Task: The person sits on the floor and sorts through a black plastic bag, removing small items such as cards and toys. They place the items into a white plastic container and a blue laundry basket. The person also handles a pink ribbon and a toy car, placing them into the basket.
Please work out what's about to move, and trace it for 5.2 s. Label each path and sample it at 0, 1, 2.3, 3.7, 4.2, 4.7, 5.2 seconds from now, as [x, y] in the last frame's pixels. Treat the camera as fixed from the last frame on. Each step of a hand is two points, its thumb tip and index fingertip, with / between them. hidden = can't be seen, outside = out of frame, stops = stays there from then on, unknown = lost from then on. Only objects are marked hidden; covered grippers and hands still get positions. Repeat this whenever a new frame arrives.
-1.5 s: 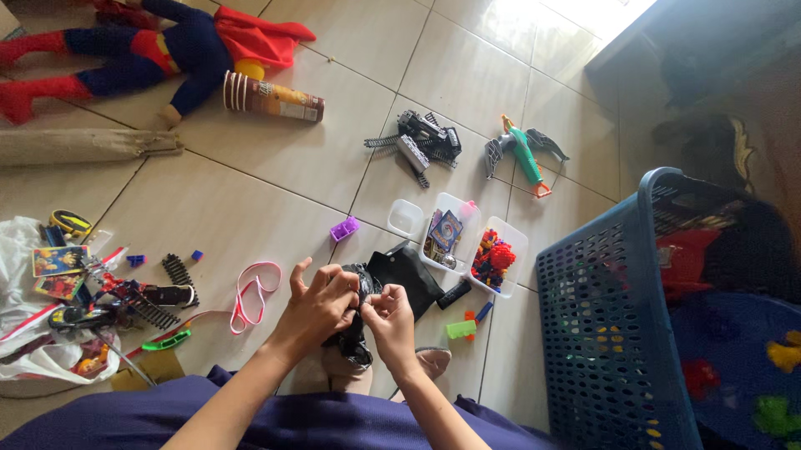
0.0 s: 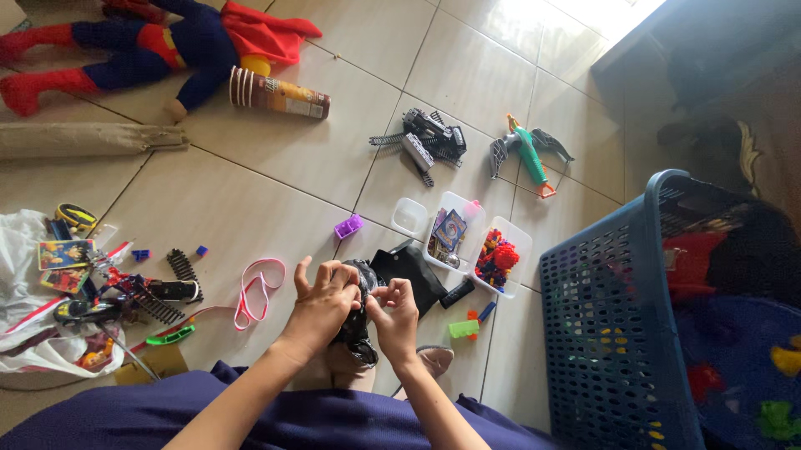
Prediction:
right hand: [369, 297]/[386, 292] [366, 301]/[383, 297] [361, 298]/[375, 294] [365, 309]/[372, 303] [358, 310]/[365, 300] [377, 295]/[375, 296] [375, 302]/[377, 283]

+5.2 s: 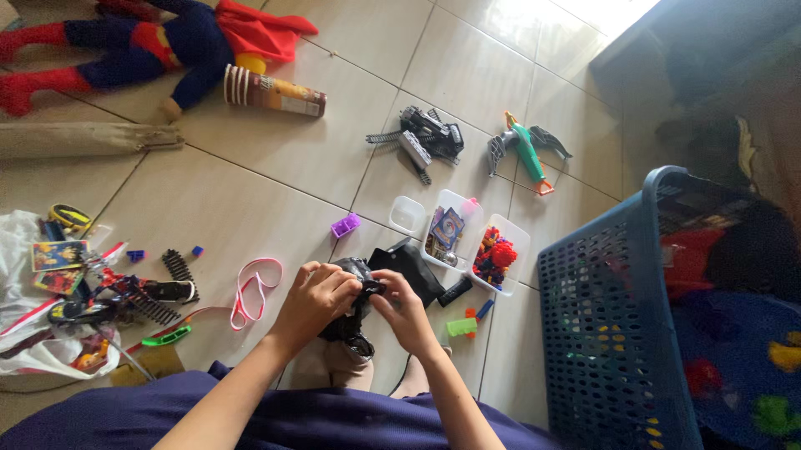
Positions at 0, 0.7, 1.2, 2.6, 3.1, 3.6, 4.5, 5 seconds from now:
left hand: [352, 299]/[358, 286] [348, 288]/[344, 278] [349, 290]/[346, 287] [343, 301]/[351, 290] [349, 302]/[354, 295] [345, 295]/[359, 292] [346, 300]/[356, 291] [350, 294]/[350, 280]
right hand: [373, 301]/[374, 282] [399, 288]/[399, 271] [361, 307]/[363, 296] [358, 308]/[358, 294] [363, 314]/[364, 301] [366, 315]/[373, 306] [376, 302]/[375, 287] [358, 305]/[360, 294]

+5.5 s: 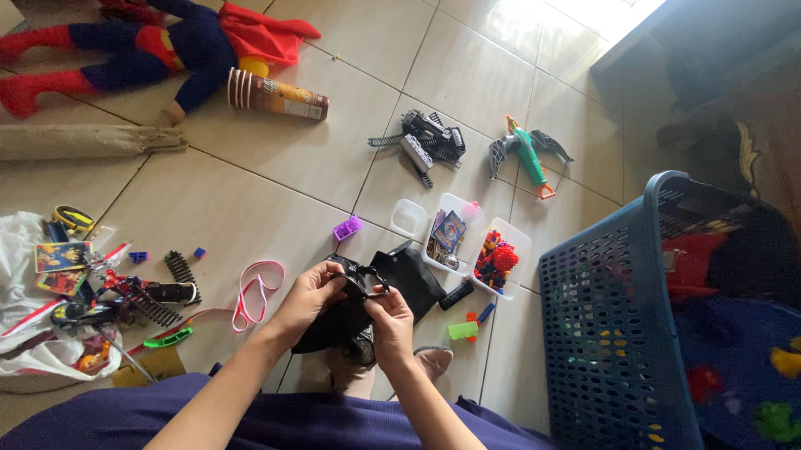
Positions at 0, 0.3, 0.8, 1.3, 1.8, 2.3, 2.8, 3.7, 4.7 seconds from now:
left hand: [342, 280]/[345, 275] [336, 274]/[341, 272] [348, 284]/[350, 270] [353, 296]/[352, 288] [359, 306]/[351, 299] [351, 298]/[343, 287] [353, 302]/[349, 297] [359, 309]/[360, 299] [355, 314]/[351, 303]
right hand: [369, 303]/[376, 289] [367, 307]/[368, 287] [362, 302]/[365, 289] [365, 301]/[362, 297] [369, 303]/[361, 299] [390, 297]/[398, 292] [364, 307]/[369, 302] [380, 304]/[364, 294] [362, 318]/[369, 302]

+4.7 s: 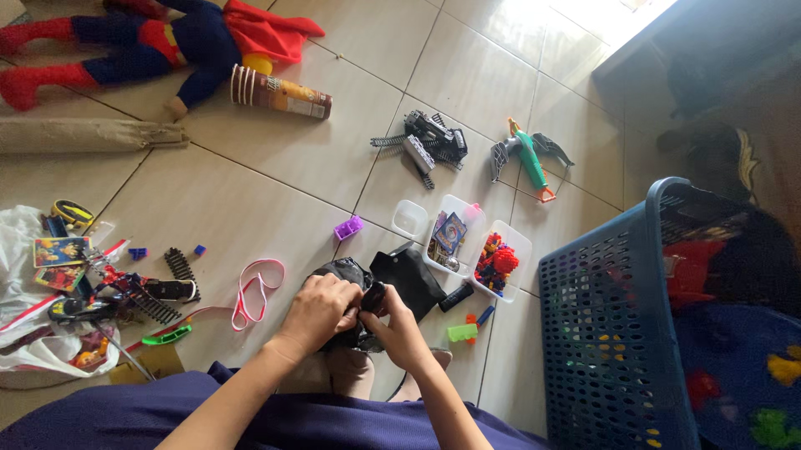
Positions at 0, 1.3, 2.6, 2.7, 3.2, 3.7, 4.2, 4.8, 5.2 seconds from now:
black plastic bag: [349, 306] [339, 312] [339, 311] [343, 302] [327, 302] [331, 293] [329, 289] [321, 284] [308, 281]
left hand: [357, 312]/[353, 301] [346, 278]/[344, 275] [321, 289]/[338, 252] [307, 276]/[320, 245] [271, 240]/[267, 211] [307, 312]/[318, 283] [293, 311]/[289, 281] [292, 254]/[278, 229] [337, 317]/[337, 300]
right hand: [363, 316]/[371, 300] [409, 288]/[414, 265] [389, 291]/[383, 281] [409, 288]/[401, 283] [416, 303]/[403, 305] [346, 314]/[348, 296] [376, 323]/[381, 269] [363, 294]/[352, 281] [358, 311]/[353, 277]

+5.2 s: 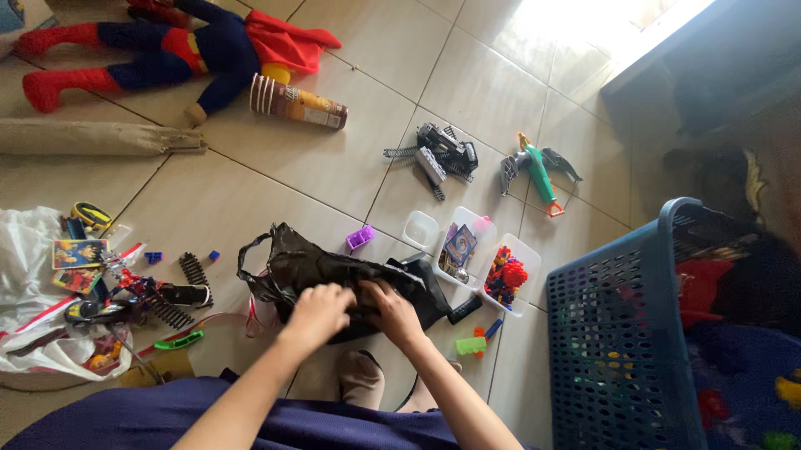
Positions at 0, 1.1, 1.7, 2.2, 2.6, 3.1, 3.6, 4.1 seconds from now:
left hand: [347, 322]/[348, 305] [350, 351]/[354, 331] [391, 321]/[392, 304] [369, 286]/[381, 258] [346, 271]/[376, 254] [373, 288]/[384, 264] [362, 284]/[382, 264] [367, 284]/[384, 281]
right hand: [368, 317]/[364, 282] [380, 294]/[375, 272] [399, 299]/[393, 283] [395, 306]/[390, 300] [405, 308]/[406, 294] [385, 308]/[410, 292] [412, 300]/[409, 286] [414, 300]/[416, 280]

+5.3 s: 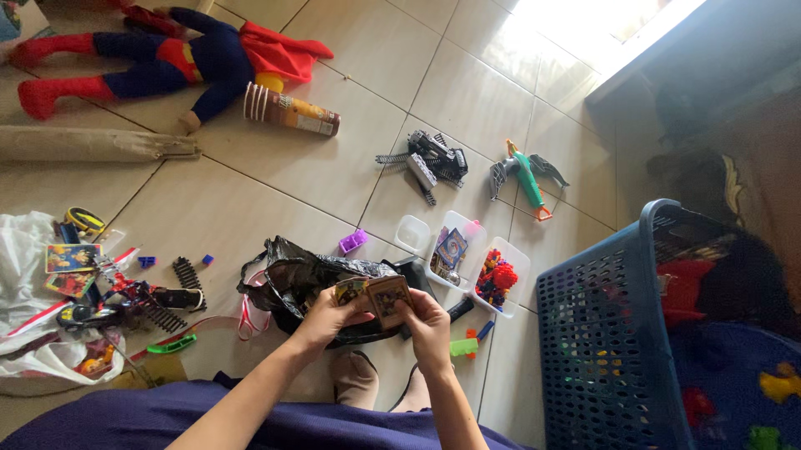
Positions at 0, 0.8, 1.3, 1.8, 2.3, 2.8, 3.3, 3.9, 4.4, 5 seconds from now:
small stack of trading cards: [378, 297] [371, 293] [362, 291] [362, 298] [364, 301] [359, 340] [362, 351] [422, 288] [453, 258] [450, 256]
left hand: [363, 293]/[372, 288] [342, 278]/[360, 263] [344, 279]/[356, 261] [348, 287]/[372, 269] [366, 303]/[381, 291] [365, 322]/[383, 329] [381, 350]/[389, 351] [364, 315]/[363, 305] [347, 289]/[348, 284] [330, 372]/[327, 348]
right hand: [400, 302]/[399, 289] [416, 311]/[416, 308] [375, 313]/[376, 297] [365, 319]/[382, 291] [364, 330]/[390, 281] [339, 369]/[360, 291] [380, 337]/[374, 330] [441, 281]/[434, 282] [459, 258]/[464, 249] [340, 318]/[350, 277]

